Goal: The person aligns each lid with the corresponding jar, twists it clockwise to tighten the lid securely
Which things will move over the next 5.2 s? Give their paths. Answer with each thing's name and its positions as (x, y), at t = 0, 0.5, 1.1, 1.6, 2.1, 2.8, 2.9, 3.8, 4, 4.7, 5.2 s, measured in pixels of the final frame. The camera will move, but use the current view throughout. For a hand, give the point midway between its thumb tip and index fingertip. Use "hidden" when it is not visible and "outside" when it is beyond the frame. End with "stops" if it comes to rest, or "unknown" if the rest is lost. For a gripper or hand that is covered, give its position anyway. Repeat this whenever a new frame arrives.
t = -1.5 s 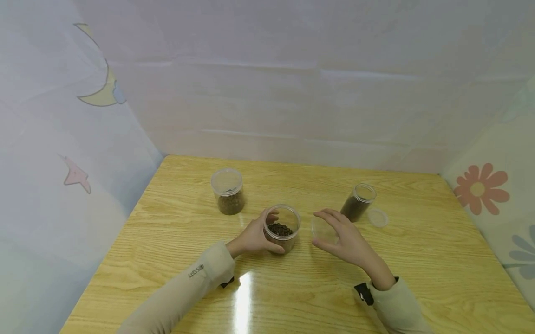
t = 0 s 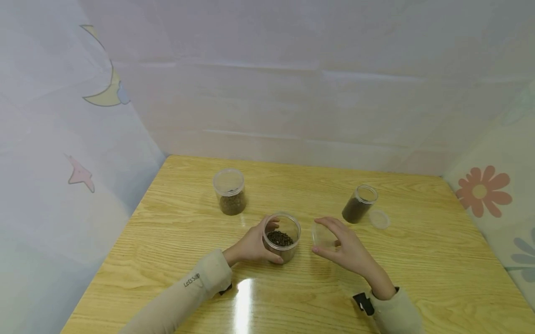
large clear plastic lid: (324, 236) (325, 237) (325, 237) (324, 237) (324, 237) (320, 237) (319, 237) (311, 240) (307, 241) (300, 242) (297, 242)
right hand: (320, 235) (321, 236) (321, 236) (319, 236) (320, 237) (316, 236) (315, 237) (304, 240) (301, 241) (293, 244) (292, 244)

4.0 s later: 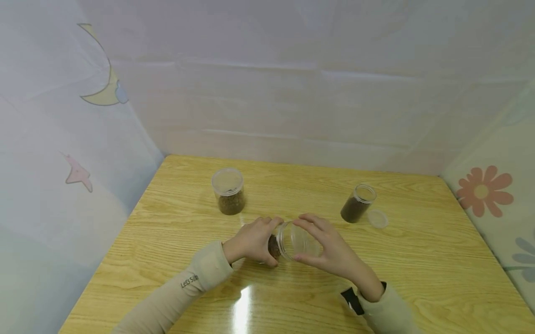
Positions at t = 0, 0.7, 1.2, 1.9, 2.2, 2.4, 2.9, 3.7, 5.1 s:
large clear plastic lid: (305, 240) (298, 242) (295, 242) stops

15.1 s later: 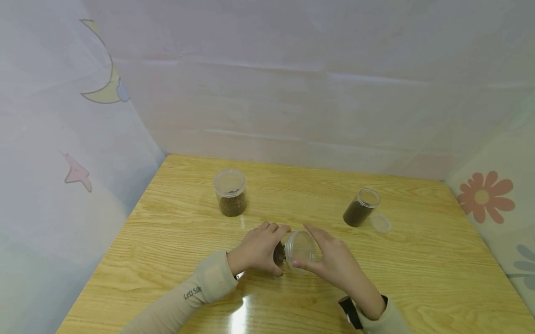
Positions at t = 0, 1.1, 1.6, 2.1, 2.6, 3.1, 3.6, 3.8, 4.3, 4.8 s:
right hand: (302, 243) (297, 257) (297, 252) (297, 246) (299, 243) (303, 241) (302, 241) (302, 243) (300, 254) (299, 252)

